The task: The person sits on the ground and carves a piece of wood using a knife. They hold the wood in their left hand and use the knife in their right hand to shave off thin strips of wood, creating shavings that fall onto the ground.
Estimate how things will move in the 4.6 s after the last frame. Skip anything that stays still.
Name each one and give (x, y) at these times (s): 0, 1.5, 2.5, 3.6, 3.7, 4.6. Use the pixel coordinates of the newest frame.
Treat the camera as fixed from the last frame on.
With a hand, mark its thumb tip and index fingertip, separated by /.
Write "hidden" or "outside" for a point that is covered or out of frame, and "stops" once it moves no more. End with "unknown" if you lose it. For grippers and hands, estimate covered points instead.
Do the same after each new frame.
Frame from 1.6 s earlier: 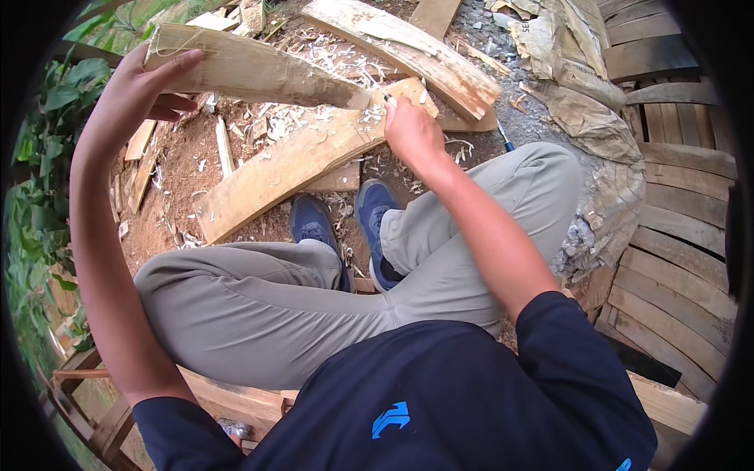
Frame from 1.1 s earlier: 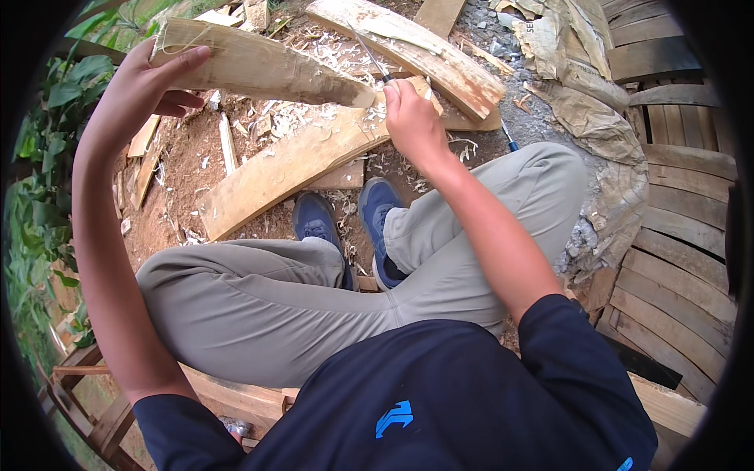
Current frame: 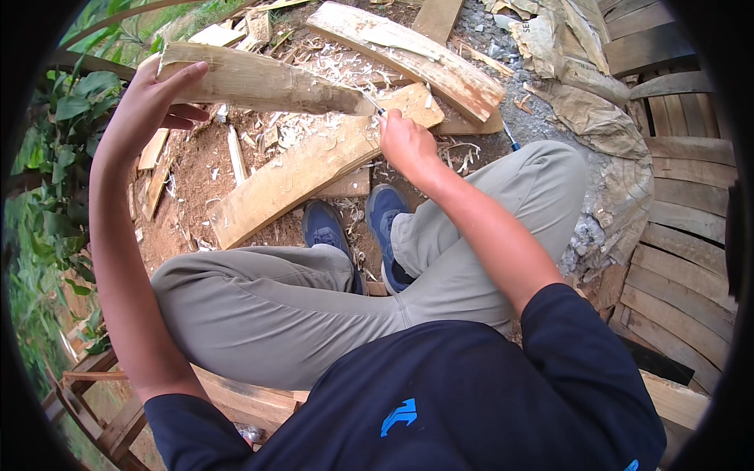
wooden-handled curved knife: (376, 106) (380, 106) (386, 75) (393, 109) (392, 104) (378, 79)
right hand: (384, 121)/(396, 126) (385, 115)/(397, 118) (393, 92)/(396, 96) (400, 119)/(410, 127) (399, 114)/(409, 122) (379, 102)/(387, 105)

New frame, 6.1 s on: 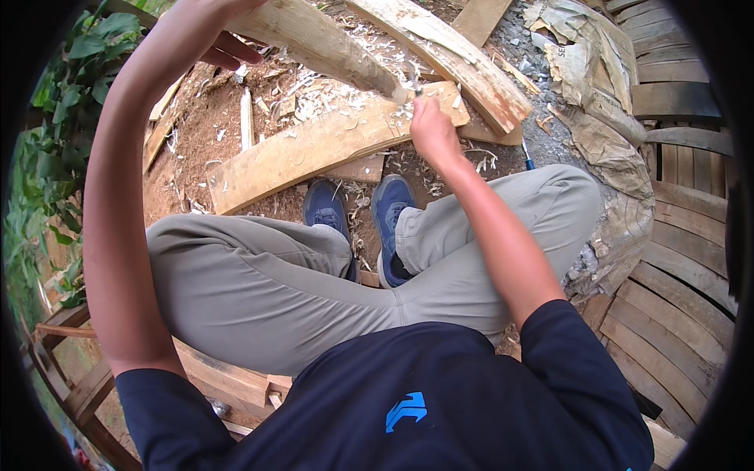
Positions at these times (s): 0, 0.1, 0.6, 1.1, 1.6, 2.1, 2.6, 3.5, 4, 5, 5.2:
tapered curved piece of wood: (309, 38) (301, 40) (292, 37) (314, 56) (312, 57) (303, 37) (295, 47) (295, 53) (305, 57) (304, 57) (322, 50)
wooden-handled curved knife: (417, 87) (405, 96) (425, 78) (421, 91) (415, 93) (427, 73) (415, 112) (416, 73) (431, 57) (426, 58) (423, 109)
left hand: outside/(248, 0) outside/(242, 6) (259, 6)/(268, 20) (279, 17)/(283, 31) (280, 23)/(278, 37) (267, 8)/(261, 18) (242, 9)/(229, 22) outside/(235, 30) outside/(245, 28) outside/(244, 27) outside/(260, 17)
right hand: (412, 103)/(422, 112) (412, 104)/(426, 112) (424, 83)/(429, 94) (426, 94)/(429, 110) (420, 102)/(430, 110) (431, 90)/(433, 94) (414, 128)/(426, 124) (419, 92)/(430, 96) (423, 82)/(431, 87) (419, 79)/(427, 90) (423, 128)/(440, 127)

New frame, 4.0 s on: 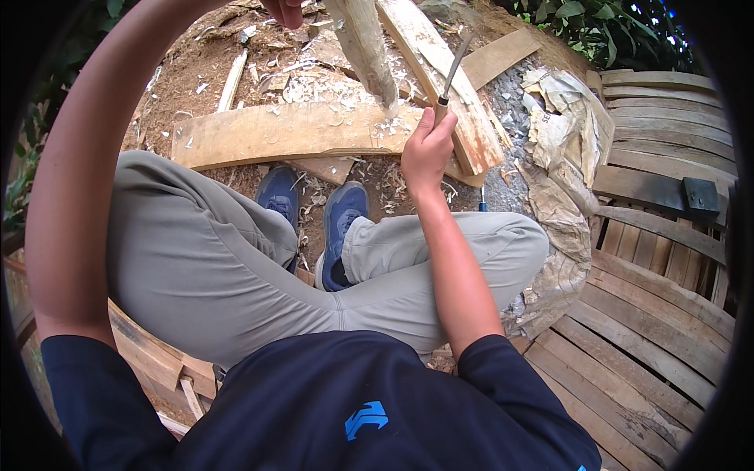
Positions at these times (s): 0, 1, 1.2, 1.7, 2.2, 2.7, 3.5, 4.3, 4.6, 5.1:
tapered curved piece of wood: (363, 42) (356, 41) (376, 43) (351, 33) (358, 34) (362, 33) (360, 34) (328, 44) (325, 44) (331, 32)
wooden-handled curved knife: (447, 89) (439, 88) (410, 131) (417, 99) (430, 86) (403, 122) (416, 107) (439, 91) (418, 81) (417, 75)
left hand: outside outside outside outside outside outside outside (247, 10)/outside (247, 6)/outside outside
right hand: (430, 109)/(433, 115) (425, 104)/(426, 116) (405, 149)/(419, 153) (406, 121)/(412, 129) (413, 111)/(417, 119) (401, 140)/(410, 147) (410, 126)/(415, 136) (428, 113)/(429, 121) (402, 97)/(410, 111) (402, 103)/(411, 105)

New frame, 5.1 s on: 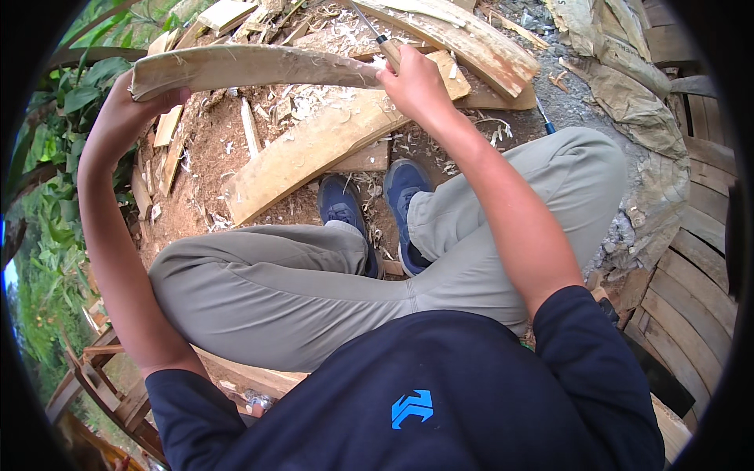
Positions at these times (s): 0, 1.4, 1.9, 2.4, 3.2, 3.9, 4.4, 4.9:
tapered curved piece of wood: (257, 66) hidden hidden hidden hidden (159, 53) (134, 43) (166, 37)
wooden-handled curved knife: (377, 35) (385, 110) (375, 88) (369, 78) (345, 134) (385, 94) stops
left hand: (184, 92)/(184, 69) (133, 45)/(130, 33) (140, 30)/(140, 17) (139, 29)/(137, 14) (137, 35)/(125, 32) (119, 49)/(123, 46) (132, 57)/(138, 69) (119, 51)/(115, 46)
right hand: (381, 69)/(396, 65) (399, 110)/(412, 114) (386, 93)/(401, 92) (380, 100)/(386, 92) (367, 125)/(367, 120) (219, 228)/(182, 201) (78, 234)/(69, 176) outside

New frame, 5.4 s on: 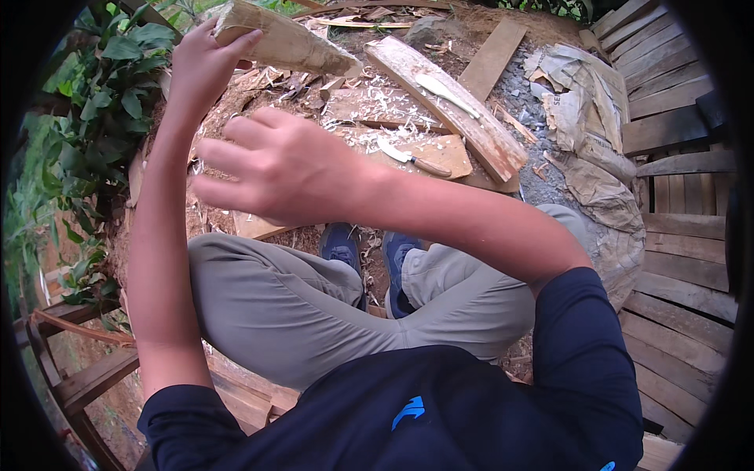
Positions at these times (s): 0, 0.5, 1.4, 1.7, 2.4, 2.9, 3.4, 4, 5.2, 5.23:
tapered curved piece of wood: (291, 44) (322, 58) (341, 106) (331, 109) (332, 100) (345, 101) (348, 100) (355, 105) (364, 101) (364, 101)
wooden-handled curved knife: (412, 160) (413, 160) (439, 144) (435, 141) (402, 101) (408, 115) (429, 93) (452, 78) (419, 147) (422, 146)
left hand: (256, 31)/(245, 20) (292, 37)/(281, 22) (304, 50)/(284, 27) (294, 62)/(269, 37) (309, 44)/(283, 45) (323, 38)/(274, 22) (329, 37)/(279, 21) (335, 37)/(283, 29) (360, 47)/(309, 23) (361, 49)/(311, 22)
right hand: (227, 187)/(227, 178) (429, 176)/(437, 158) (448, 149)/(458, 156) (444, 142)/(448, 151) (408, 136)/(406, 136) (423, 125)/(427, 121) (436, 127)/(435, 126) (455, 115)/(454, 114) (433, 162)/(441, 157) (435, 161)/(444, 156)

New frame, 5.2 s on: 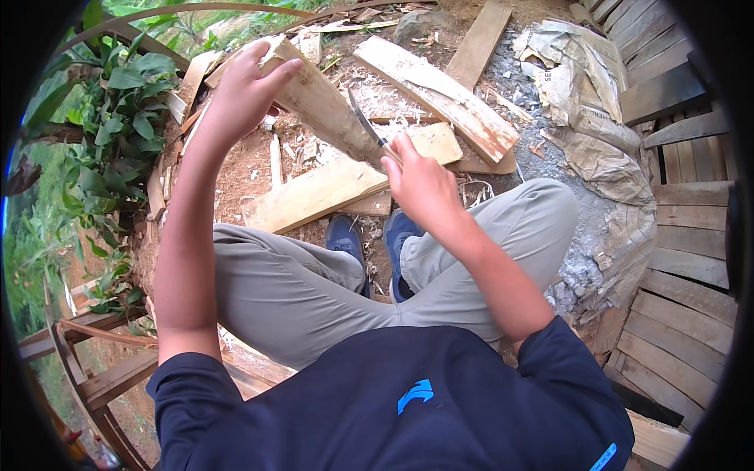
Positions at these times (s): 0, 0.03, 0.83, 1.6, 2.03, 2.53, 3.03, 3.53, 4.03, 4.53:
tapered curved piece of wood: (323, 106) (323, 106) (333, 117) (335, 121) (331, 117) (325, 112) (326, 112) (323, 113) (326, 112) (330, 116)
wooden-handled curved knife: (377, 137) (379, 136) (394, 116) (411, 74) (407, 83) (399, 106) (375, 151) (372, 147) stops
left hand: (304, 63)/(269, 49) (305, 64)/(270, 47) (317, 67)/(282, 39) (315, 70)/(291, 68) (307, 66)/(278, 61) (304, 63)/(277, 61) (305, 61)/(278, 60) (303, 62)/(277, 59) (308, 66)/(280, 58) (314, 65)/(288, 61)
right hand: (394, 149)/(404, 143) (396, 147)/(406, 141) (403, 152)/(416, 142) (415, 118)/(430, 100) (395, 139)/(411, 122) (393, 150)/(406, 135) (381, 167)/(389, 154) (374, 169)/(382, 159) (380, 163)/(390, 156) (386, 163)/(401, 161)

